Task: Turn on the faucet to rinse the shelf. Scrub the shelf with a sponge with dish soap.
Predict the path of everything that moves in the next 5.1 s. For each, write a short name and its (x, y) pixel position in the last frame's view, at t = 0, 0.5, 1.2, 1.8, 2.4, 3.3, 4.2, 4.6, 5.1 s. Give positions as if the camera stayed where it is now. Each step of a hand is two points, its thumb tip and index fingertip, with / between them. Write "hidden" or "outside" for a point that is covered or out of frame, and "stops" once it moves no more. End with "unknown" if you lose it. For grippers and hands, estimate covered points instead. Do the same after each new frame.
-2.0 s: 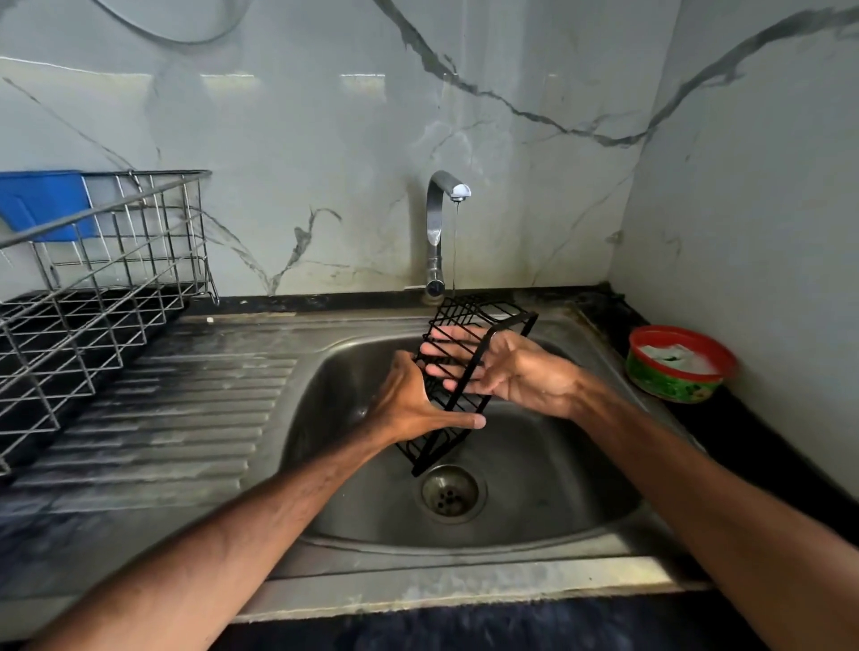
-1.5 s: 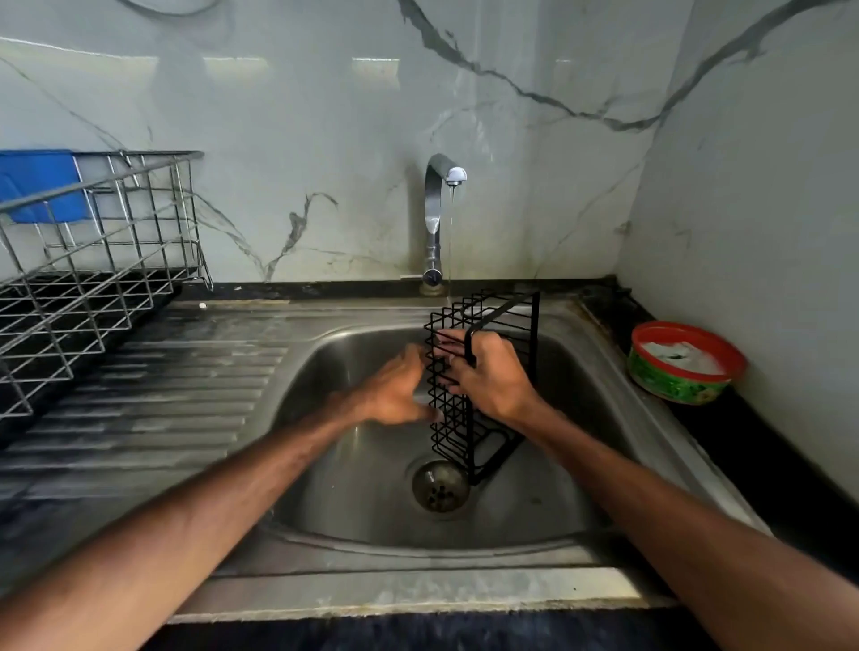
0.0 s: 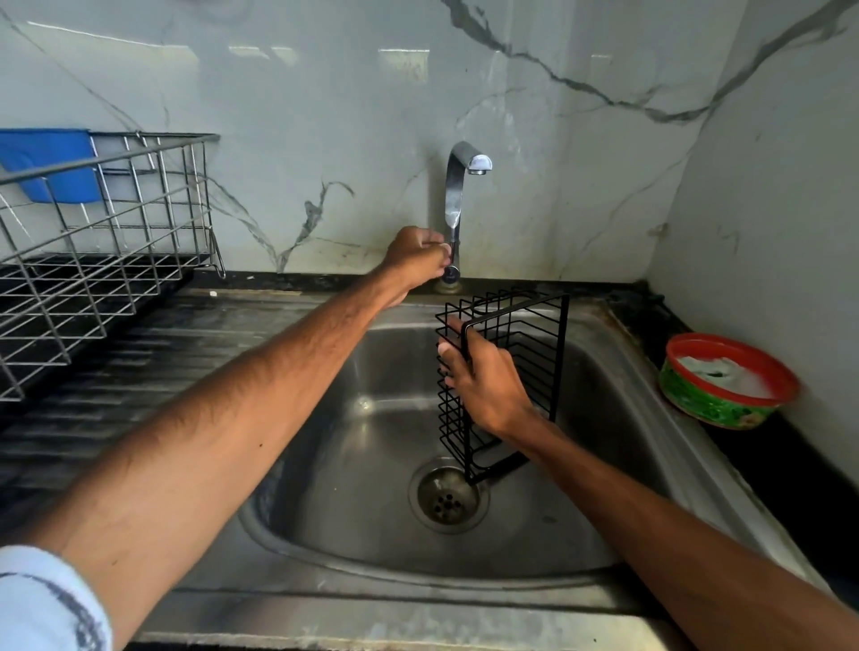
black wire shelf basket: (501, 383) (481, 391) (472, 402) (465, 385) (464, 384) (457, 380) (472, 383) stops
small pale green sponge: (718, 370) (718, 370) (718, 370) (718, 370) (718, 370) (718, 370) (712, 368) (697, 360) (724, 352)
left hand: (448, 251)/(447, 251) (467, 330)/(445, 308) (426, 345)/(420, 313) (463, 360)/(411, 335) (423, 337)/(415, 387) (410, 332)/(413, 368) (430, 333)/(430, 363) stops
right hand: (443, 342)/(449, 338) (427, 365)/(427, 368) (512, 297)/(512, 363) (496, 315)/(497, 315) (493, 313)/(504, 314) (563, 354)/(538, 333) (690, 356)/(721, 337) (675, 358)/(701, 344) (715, 332)/(723, 334)

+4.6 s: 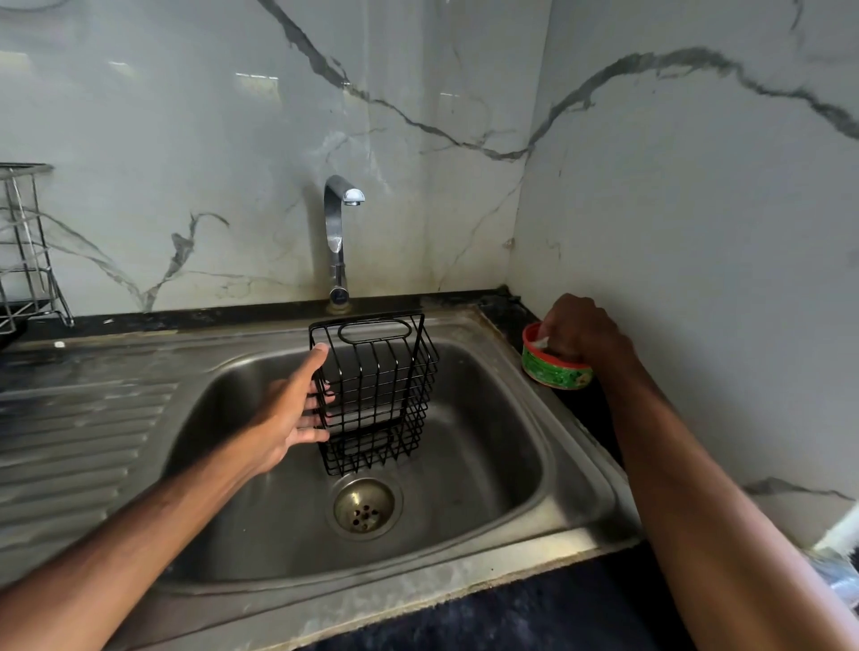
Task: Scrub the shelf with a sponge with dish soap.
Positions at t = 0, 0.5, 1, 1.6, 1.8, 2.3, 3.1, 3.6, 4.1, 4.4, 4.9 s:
small pale green sponge: (544, 342) (559, 333) (560, 304) (559, 335) (552, 345) (557, 327) (547, 308) (547, 308) (423, 289) (332, 320) (413, 315)
right hand: (529, 344)/(546, 330) (552, 319)/(558, 320) (551, 317)/(556, 296) (553, 359)/(554, 337) (538, 357)/(543, 341) (549, 331)/(543, 319) (549, 307)/(551, 289) (550, 303)/(548, 290) (432, 304)/(420, 271) (371, 334)/(329, 307) (456, 339)/(411, 312)

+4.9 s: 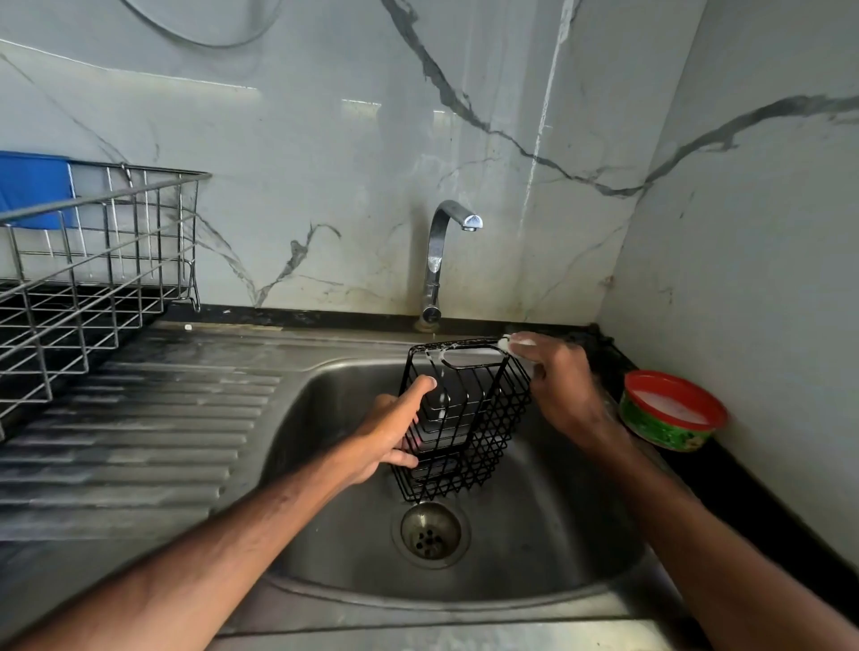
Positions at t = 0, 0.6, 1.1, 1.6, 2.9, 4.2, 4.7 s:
black wire shelf basket: (460, 419) (459, 422) (460, 422) (450, 417) (432, 415) (460, 420) (454, 421)
small pale green sponge: (514, 345) (448, 350) (435, 351) (443, 376) (468, 355) (465, 358) (437, 384)
left hand: (434, 379)/(419, 401) (432, 376)/(425, 396) (424, 373)/(426, 404) (411, 364)/(395, 387) (393, 361)/(392, 395) (422, 388)/(427, 404) (417, 373)/(421, 416)
right hand: (552, 375)/(507, 341) (484, 375)/(440, 349) (471, 383)/(425, 354) (487, 406)/(431, 374) (495, 400)/(455, 357) (437, 381)/(398, 367) (464, 367)/(435, 359)

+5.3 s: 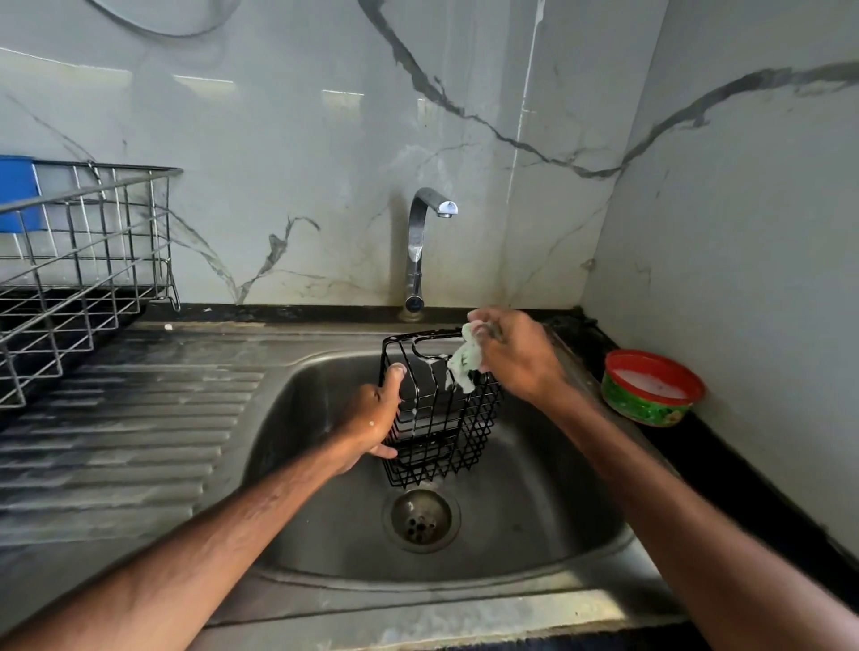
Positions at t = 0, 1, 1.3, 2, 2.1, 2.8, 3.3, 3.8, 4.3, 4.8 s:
black wire shelf basket: (439, 407) (441, 406) (438, 406) (432, 404) (433, 404) (420, 400) (425, 403) (430, 404) (418, 397) (428, 411)
small pale green sponge: (466, 357) (477, 330) (467, 323) (446, 353) (414, 366) (463, 345) (454, 353) (489, 345) (484, 360) (491, 362)
left hand: (401, 363)/(405, 407) (398, 363)/(405, 408) (398, 362)/(402, 407) (390, 360)/(399, 408) (399, 375)/(403, 399) (377, 355)/(379, 384) (385, 357)/(384, 381) (385, 361)/(381, 382) (372, 356)/(376, 383) (376, 353)/(374, 373)
right hand: (482, 327)/(473, 312) (474, 332)/(472, 310) (489, 345)/(466, 346) (463, 378)/(442, 354) (433, 404)/(407, 361) (484, 372)/(456, 343) (479, 372)/(440, 340) (501, 353)/(483, 339) (502, 367)/(478, 349) (499, 363)/(484, 372)

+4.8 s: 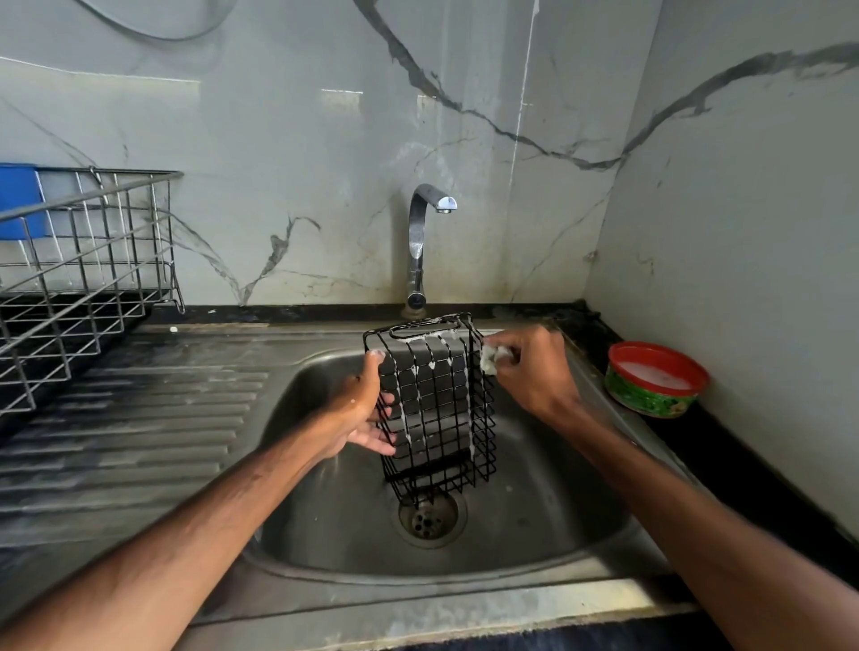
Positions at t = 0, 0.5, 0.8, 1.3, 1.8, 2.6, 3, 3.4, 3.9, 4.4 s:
small pale green sponge: (494, 357) (493, 355) (492, 355) (491, 351) (491, 348) (472, 337) (436, 348) (446, 345) (458, 342) (447, 332)
left hand: (379, 351)/(377, 370) (379, 345)/(376, 392) (388, 376)/(387, 381) (402, 419)/(384, 381) (414, 404)/(397, 373) (425, 426)/(373, 360) (426, 427)/(379, 370) (408, 416)/(385, 382) (425, 417)/(371, 368) (434, 420)/(371, 360)
right hand: (501, 358)/(487, 367) (507, 350)/(492, 367) (505, 353)/(491, 369) (502, 350)/(490, 364) (502, 347)/(490, 363) (480, 351)/(465, 311) (464, 368)/(425, 330) unknown

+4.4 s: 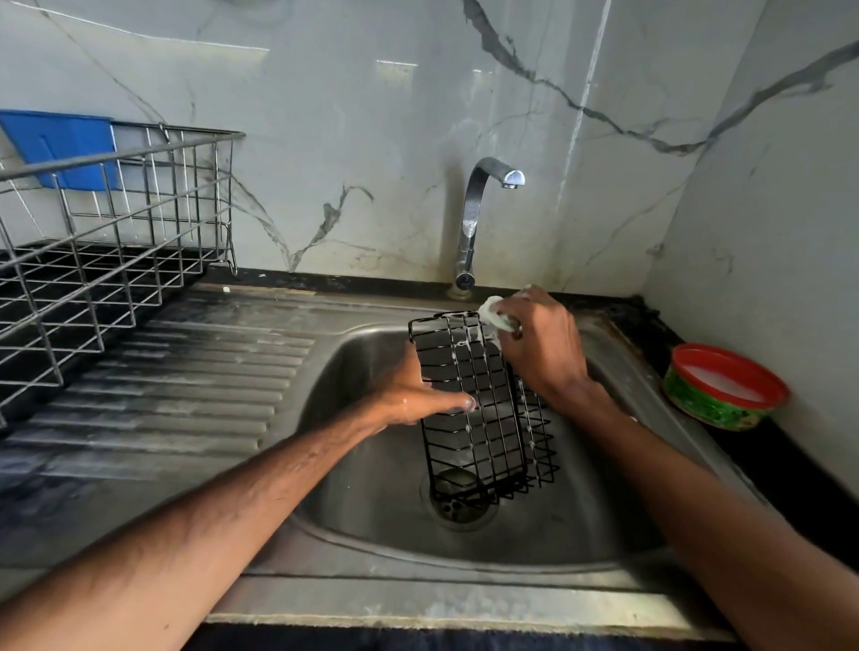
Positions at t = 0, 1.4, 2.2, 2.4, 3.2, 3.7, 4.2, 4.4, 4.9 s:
black wire shelf basket: (482, 405) (470, 401) (464, 397) (463, 402) (466, 411) (467, 404) (453, 406) stops
small pale green sponge: (498, 315) (514, 333) (507, 349) (488, 374) (476, 376) (499, 362) (438, 425) (466, 475) (472, 454)
left hand: (476, 404)/(414, 337) (459, 401)/(414, 340) (461, 402)/(407, 339) (454, 404)/(403, 343) (447, 362)/(410, 377) (439, 359)/(405, 370) (436, 355)/(403, 392) (435, 358)/(414, 392) (435, 360)/(416, 395)
right hand: (505, 330)/(497, 314) (535, 344)/(515, 338) (513, 347)/(507, 338) (490, 384)/(482, 364) (473, 387)/(468, 370) (507, 366)/(494, 348) (447, 433)/(432, 416) (474, 482)/(459, 471) (473, 459)/(470, 450)

